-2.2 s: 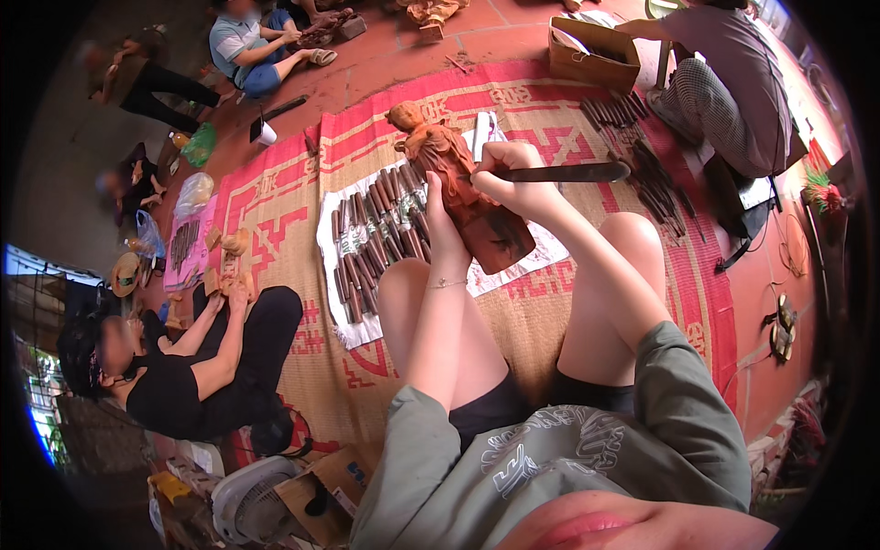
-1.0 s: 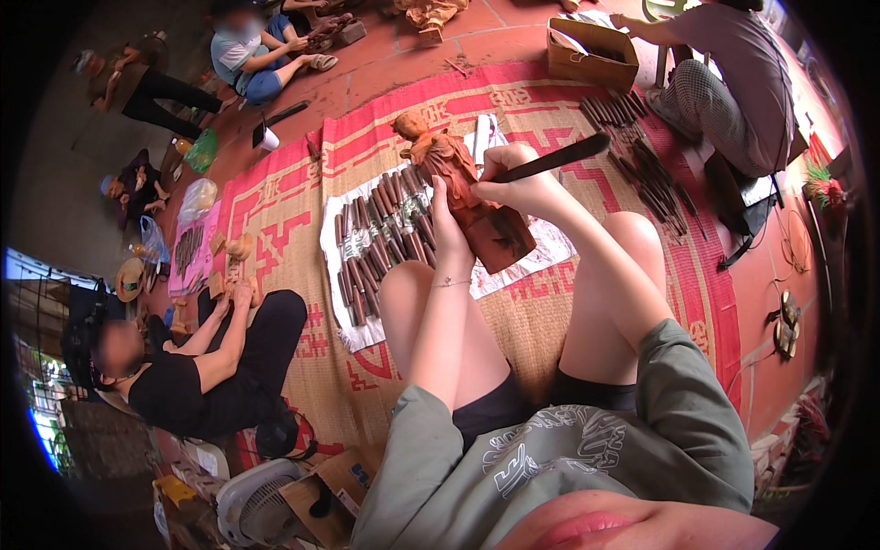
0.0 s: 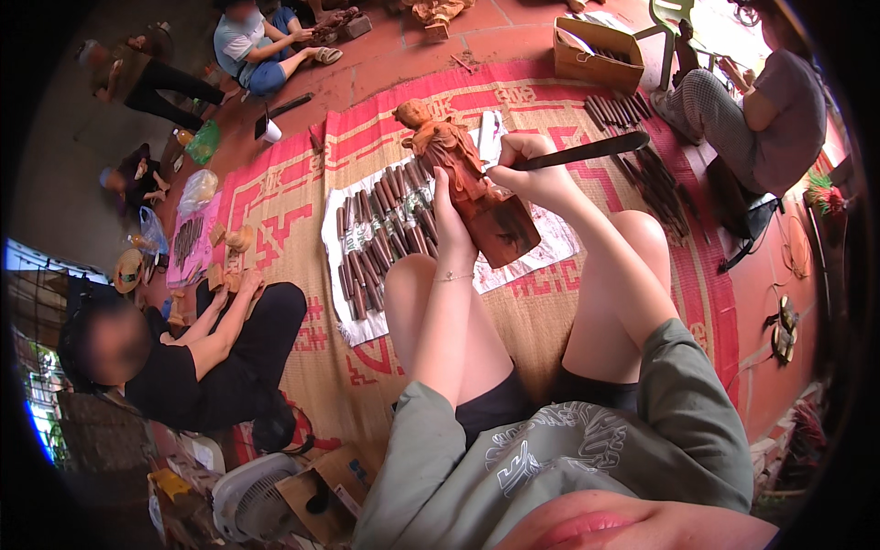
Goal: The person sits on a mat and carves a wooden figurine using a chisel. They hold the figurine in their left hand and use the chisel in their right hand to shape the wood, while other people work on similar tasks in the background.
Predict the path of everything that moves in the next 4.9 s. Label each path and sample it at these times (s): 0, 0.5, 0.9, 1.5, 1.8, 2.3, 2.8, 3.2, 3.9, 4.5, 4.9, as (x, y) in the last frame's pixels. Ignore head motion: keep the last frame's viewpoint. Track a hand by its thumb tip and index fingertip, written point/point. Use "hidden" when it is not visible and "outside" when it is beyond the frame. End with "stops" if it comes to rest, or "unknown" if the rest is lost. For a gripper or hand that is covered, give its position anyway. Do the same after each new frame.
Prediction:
long flat metal chisel: (572, 154) (552, 176) (552, 191) (550, 202) (556, 206) (558, 198) (557, 202) (557, 192) (559, 188) (558, 176) (555, 179)
right hand: (493, 175)/(508, 177) (486, 173)/(490, 167) (485, 182)/(493, 179) stops

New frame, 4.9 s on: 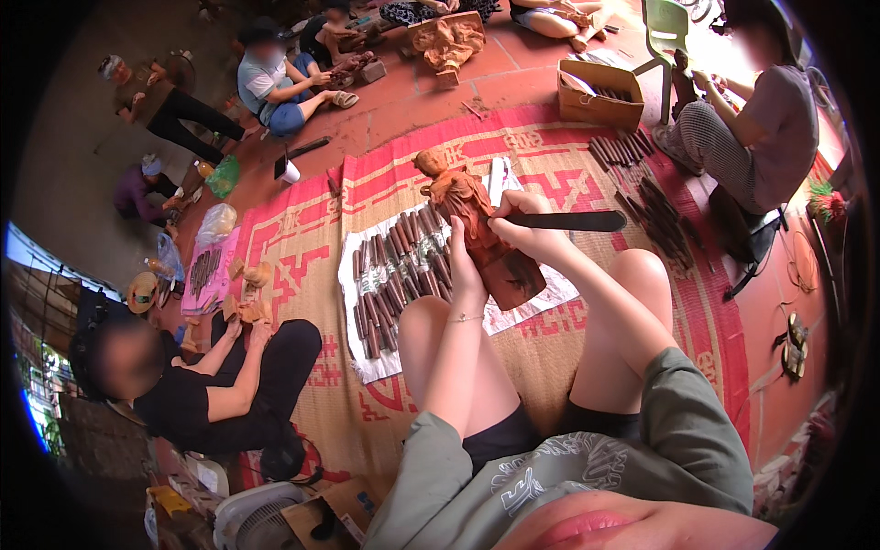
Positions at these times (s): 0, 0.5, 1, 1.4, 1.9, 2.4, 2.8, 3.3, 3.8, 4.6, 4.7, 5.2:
reddish-brown carved wooden figurine: (480, 231) (475, 231) (477, 229) (478, 229) (467, 227) (460, 229) (474, 231) (475, 232) (472, 232) (472, 229) (468, 230) (462, 235)
long flat metal chisel: (557, 221) (550, 215) (561, 225) (558, 228) (557, 202) (578, 206) (559, 216) (542, 221) (549, 217) (563, 207) (553, 208) (563, 211)
left hand: (450, 219)/(480, 209) (446, 219)/(476, 206) (452, 219)/(481, 209) (453, 219)/(483, 210) (439, 216)/(470, 207) (420, 222)/(465, 201) (443, 215)/(469, 200) (448, 216)/(471, 202) (446, 216)/(476, 205) (444, 220)/(476, 207) (444, 221)/(476, 206) (427, 224)/(462, 207)
right hand: (497, 226)/(504, 228) (493, 240)/(504, 238) (496, 223)/(504, 224) (493, 225)/(501, 225) (491, 233)/(502, 232) (509, 194)/(521, 199) (494, 210)/(494, 202) (479, 203)/(483, 201) (489, 206)/(491, 208) (504, 203)/(502, 204) stops

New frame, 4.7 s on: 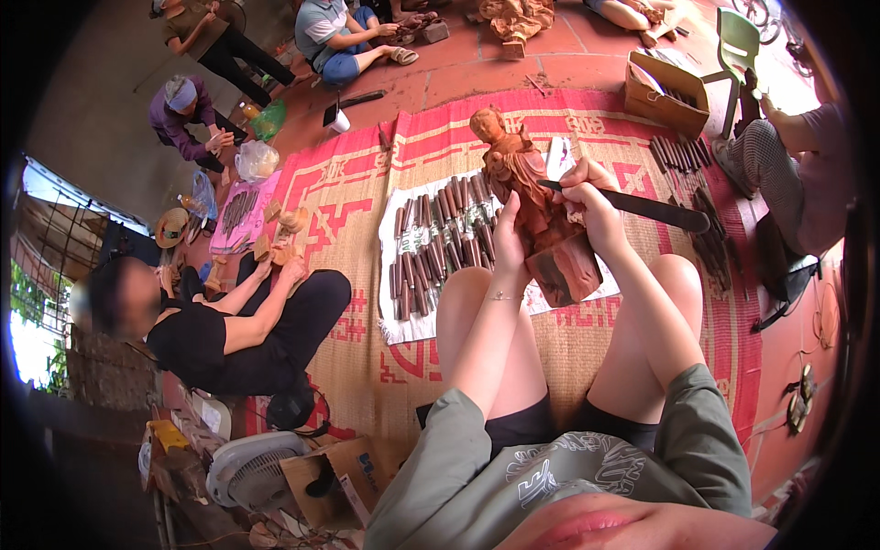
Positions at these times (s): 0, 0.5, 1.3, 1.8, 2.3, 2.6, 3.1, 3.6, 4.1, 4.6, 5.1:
long flat metal chisel: (626, 202) (634, 207) (636, 208) (637, 211) (633, 214) (641, 221) (645, 216) (652, 212) (633, 219) (616, 226) (619, 219)
left hand: (512, 192)/(545, 183) (492, 192)/(529, 181) (495, 191)/(526, 181) (506, 193)/(542, 183) (519, 189)/(554, 183) (520, 189)/(552, 181) (508, 191)/(548, 178) (502, 190)/(540, 175) (491, 196)/(528, 179) stops
right hand: (576, 188)/(574, 186) (578, 184)/(576, 191) (579, 185)/(573, 189) (581, 188)/(580, 200) (571, 198)/(577, 190) (575, 191)/(582, 191) (570, 192)/(579, 198) (577, 190)/(587, 200) (560, 198)/(568, 203) (568, 204)/(571, 200) (559, 200)/(577, 200)

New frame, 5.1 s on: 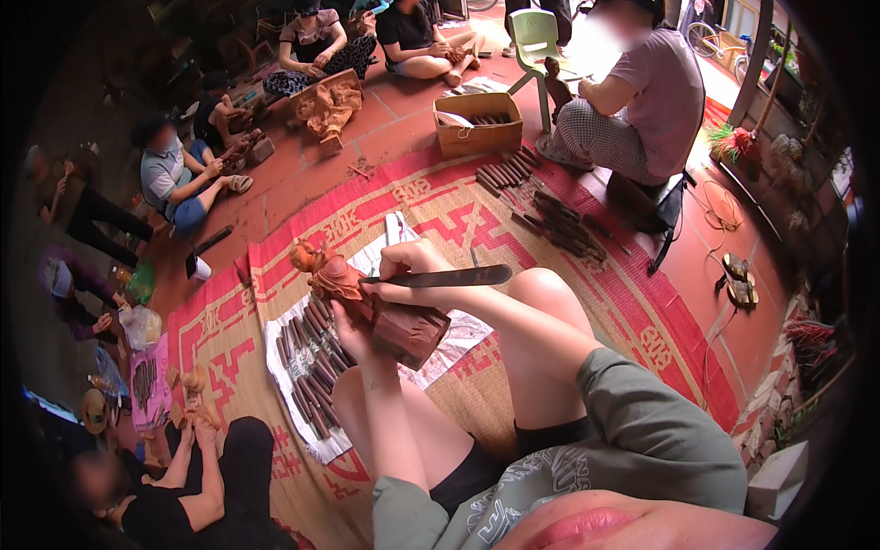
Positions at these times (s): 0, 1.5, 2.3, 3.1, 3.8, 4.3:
long flat metal chisel: (439, 278) (456, 265) (471, 245) (471, 254) (481, 268) (469, 277)
right hand: (377, 289)/(394, 281) (387, 278)/(407, 278) (399, 275)/(420, 274) (399, 277)/(420, 275) (401, 284)/(425, 282) (399, 284)/(418, 283)

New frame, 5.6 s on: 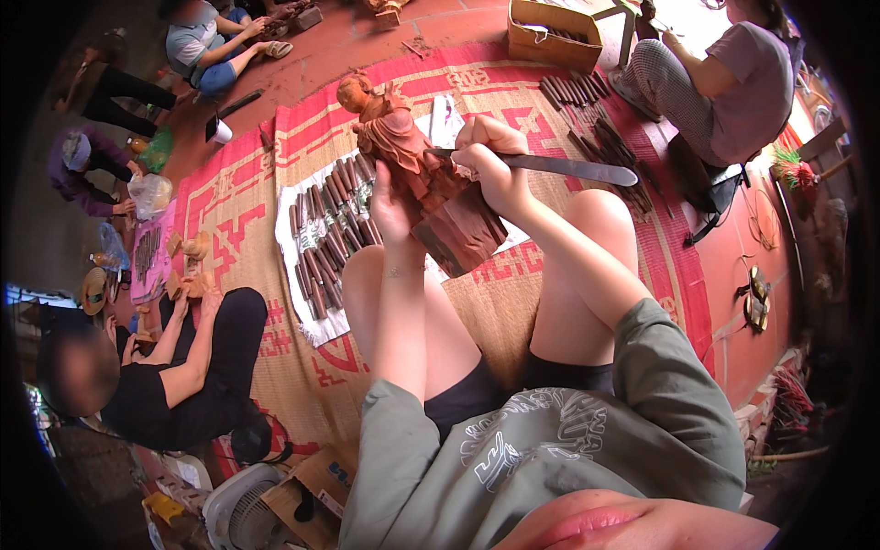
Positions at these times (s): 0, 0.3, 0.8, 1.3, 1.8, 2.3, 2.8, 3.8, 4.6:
reddish-brown carved wooden figurine: (419, 175) (419, 174) (423, 175) (422, 174) (425, 175) (412, 176) (406, 178) (399, 176) (417, 175)
long flat metal chisel: (542, 164) (539, 163) (549, 164) (537, 166) (548, 166) (524, 176) (532, 174) (518, 169) (546, 162)
left hand: (373, 165)/(405, 138) (369, 173)/(411, 135) (371, 161)/(406, 140) (371, 166)/(412, 139) (376, 157)/(405, 136) (368, 170)/(405, 146) (359, 167)/(389, 144) (355, 169)/(391, 143) (377, 163)/(406, 142)
right hand: (463, 158)/(489, 162) (460, 154)/(483, 162) (461, 162)/(484, 167) (455, 159)/(480, 164) (460, 167)/(482, 170) (451, 161)/(465, 168) (446, 166)/(461, 171) (446, 153)/(464, 162) (459, 165)/(482, 169)

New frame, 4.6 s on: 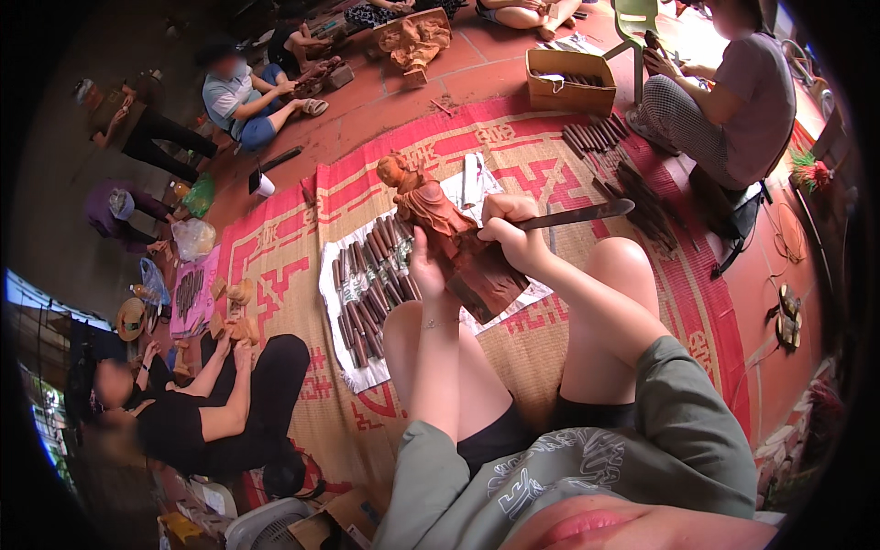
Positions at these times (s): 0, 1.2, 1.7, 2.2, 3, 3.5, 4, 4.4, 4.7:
right hand: (485, 228)/(506, 230) (485, 213)/(500, 222) (486, 218)/(500, 227) (484, 216)/(501, 222) (483, 215)/(502, 221) (479, 204)/(493, 213) (477, 209)/(498, 215) stops

